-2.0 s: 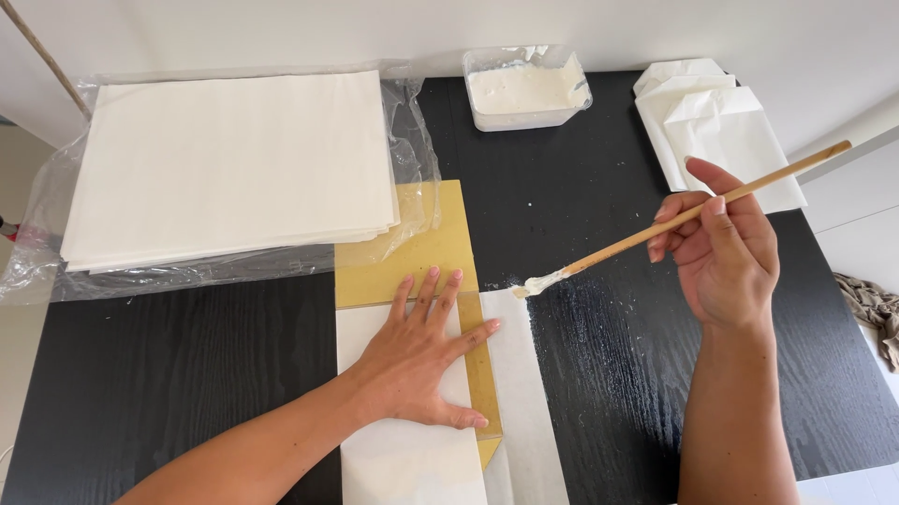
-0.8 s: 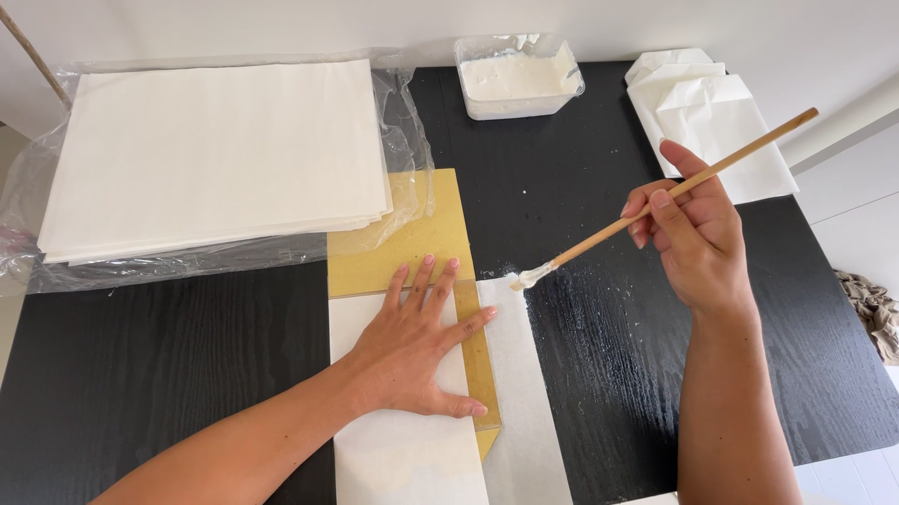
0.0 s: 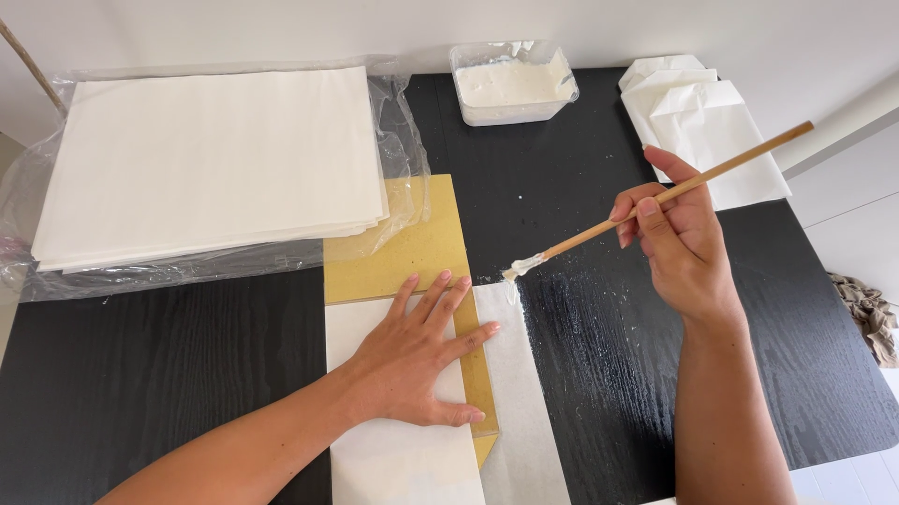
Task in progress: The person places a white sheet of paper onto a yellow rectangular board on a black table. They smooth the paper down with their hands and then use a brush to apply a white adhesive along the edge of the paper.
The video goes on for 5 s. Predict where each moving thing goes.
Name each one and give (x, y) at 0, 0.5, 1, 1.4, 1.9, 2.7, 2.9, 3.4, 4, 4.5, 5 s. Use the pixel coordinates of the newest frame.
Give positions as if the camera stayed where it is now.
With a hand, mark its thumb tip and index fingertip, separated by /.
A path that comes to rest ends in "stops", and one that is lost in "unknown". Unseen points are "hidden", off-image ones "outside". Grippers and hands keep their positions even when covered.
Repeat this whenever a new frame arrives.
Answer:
long wooden glue brush: (657, 201) (648, 204) (646, 208) (640, 217) (641, 215) (661, 249) (638, 256) (639, 255) (640, 252) (655, 247) (665, 251)
left hand: (485, 418)/(502, 329) (480, 415)/(503, 344) stops
right hand: (646, 204)/(645, 156) (639, 207)/(629, 176) (639, 210)/(632, 185) (636, 222)/(623, 197) (635, 220)/(626, 203) (613, 255)/(632, 251) (591, 263)/(607, 262) (593, 261)/(605, 263) (593, 259)/(602, 260) (606, 249)/(615, 256) (619, 262)/(628, 263)

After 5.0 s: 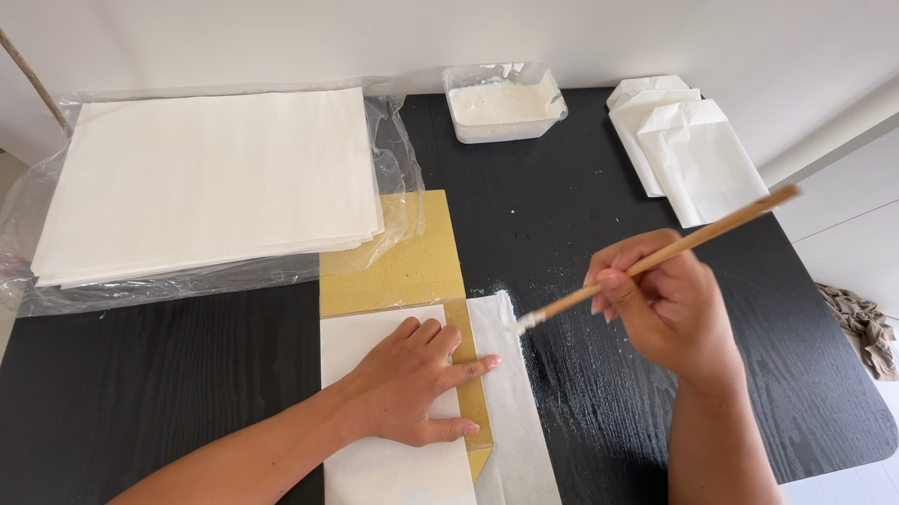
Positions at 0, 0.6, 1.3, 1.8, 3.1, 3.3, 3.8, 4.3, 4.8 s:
long wooden glue brush: (650, 261) (633, 266) (619, 270) (608, 265) (670, 232) (636, 261) (614, 258) (679, 242) (629, 263)
left hand: (474, 427)/(495, 362) (475, 427)/(495, 363) (477, 429)/(499, 384) (473, 429)/(503, 408) (473, 428)/(506, 411) (472, 427)/(506, 419) (470, 429)/(506, 424) (471, 427)/(504, 415) (474, 429)/(489, 343)
right hand: (606, 272)/(615, 273) (596, 282)/(603, 284) (588, 281)/(595, 284) (578, 279)/(590, 281) (622, 236)/(639, 238) (612, 278)/(616, 276) (584, 276)/(593, 277) (624, 250)/(641, 250) (584, 289)/(594, 289)

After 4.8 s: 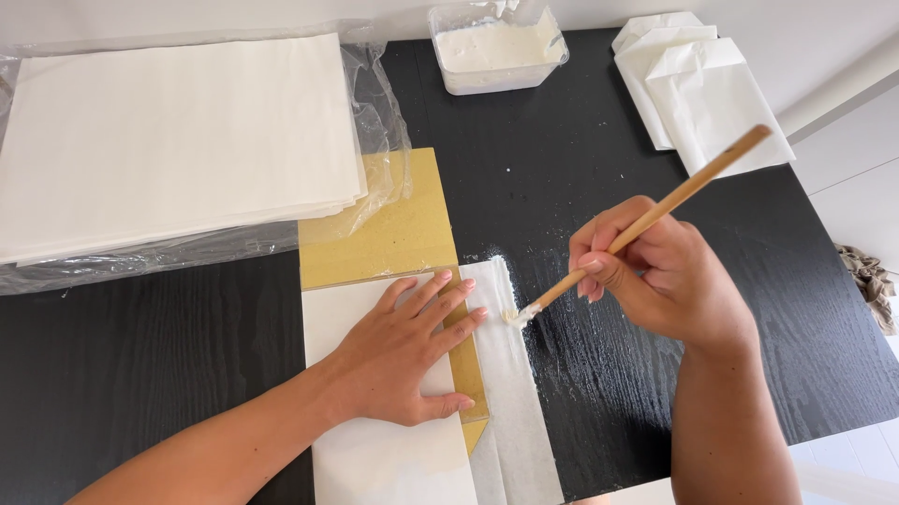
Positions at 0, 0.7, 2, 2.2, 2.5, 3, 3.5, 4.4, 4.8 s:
long wooden glue brush: (639, 226) (643, 256) (676, 251) (662, 335) (644, 337) (684, 348) (710, 317) (659, 308) (719, 334)
left hand: (470, 404)/(485, 315) (465, 403)/(498, 380) (474, 410)/(479, 310) (474, 421)/(478, 311) (476, 423)/(480, 310) (467, 414)/(471, 297) (463, 414)/(468, 290) stops
right hand: (588, 256)/(599, 256) (619, 279)/(629, 277) (628, 254)/(622, 250) (620, 326)/(612, 316) (615, 327)/(605, 321) (656, 336)/(630, 331) (673, 311)/(645, 305) (634, 305)/(603, 301) (694, 332)/(646, 334)

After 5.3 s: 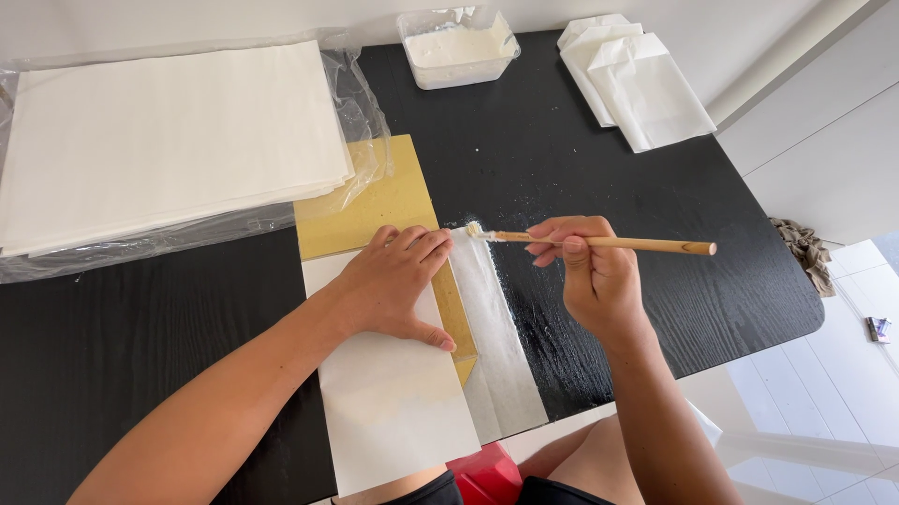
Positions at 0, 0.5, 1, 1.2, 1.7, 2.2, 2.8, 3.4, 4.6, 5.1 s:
long wooden glue brush: (590, 240) (627, 263) (653, 313) (666, 333) (722, 379) (694, 405) (727, 390) (554, 8) (623, 101) (733, 336)
left hand: (454, 352)/(450, 249) (457, 353)/(448, 250) (458, 351)/(450, 249) (457, 350)/(452, 246) (454, 392)/(424, 339) (456, 395)/(423, 338) (455, 395)/(422, 338) (454, 388)/(421, 341) (453, 385)/(423, 339) (464, 382)/(421, 337)
right hand: (575, 234)/(554, 241) (606, 261)/(583, 286) (628, 312)/(598, 317) (639, 337)/(612, 349) (678, 376)/(673, 366) (627, 386)/(622, 386) (693, 386)/(690, 374) (534, 7)/(528, 5) (634, 89)/(636, 84) (683, 338)/(684, 341)

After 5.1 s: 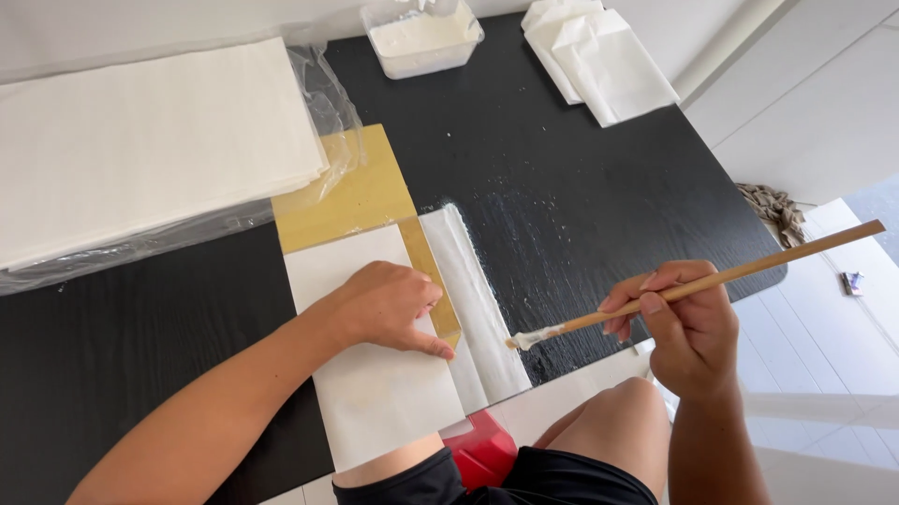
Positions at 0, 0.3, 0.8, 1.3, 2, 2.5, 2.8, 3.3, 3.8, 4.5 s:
long wooden glue brush: (694, 286) (674, 311) (683, 355) (714, 374) (670, 347) (681, 264) (610, 47) (471, 16) (503, 17) (669, 268)
right hand: (650, 294)/(650, 296) (630, 320)/(625, 312) (632, 350)/(629, 351) (657, 365)/(654, 367) (620, 345)/(624, 347) (645, 261)/(647, 266) (562, 53)/(576, 46) (457, 22)/(457, 18) (489, 16)/(504, 12) (656, 279)/(655, 264)

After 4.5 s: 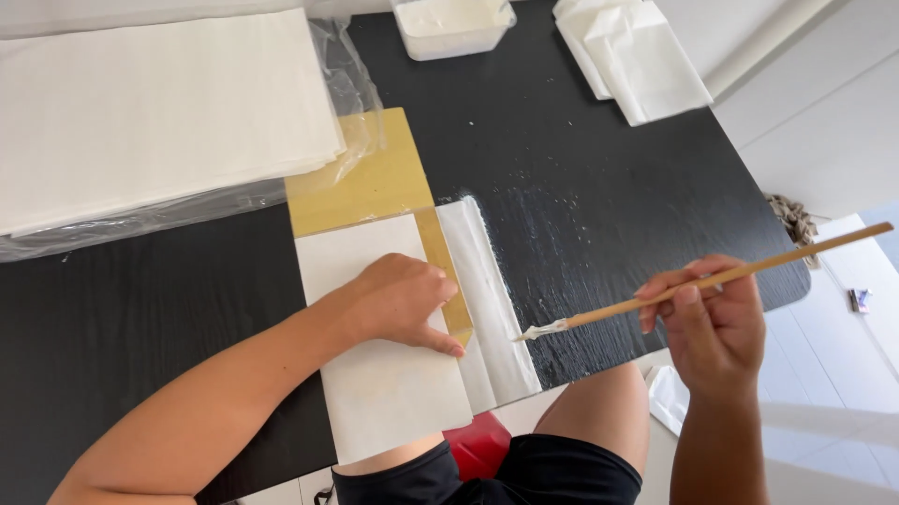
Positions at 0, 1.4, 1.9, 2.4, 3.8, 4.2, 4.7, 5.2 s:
long wooden glue brush: (704, 282) (693, 379) (689, 375) (717, 385) (738, 455) (727, 442) (712, 433) (674, 352)
right hand: (688, 292)/(688, 277) (641, 374)/(639, 370) (638, 368)/(632, 365) (662, 379)/(658, 374) (694, 447)/(688, 446) (669, 425)/(666, 424) (660, 433)/(647, 427) (620, 338)/(616, 332)

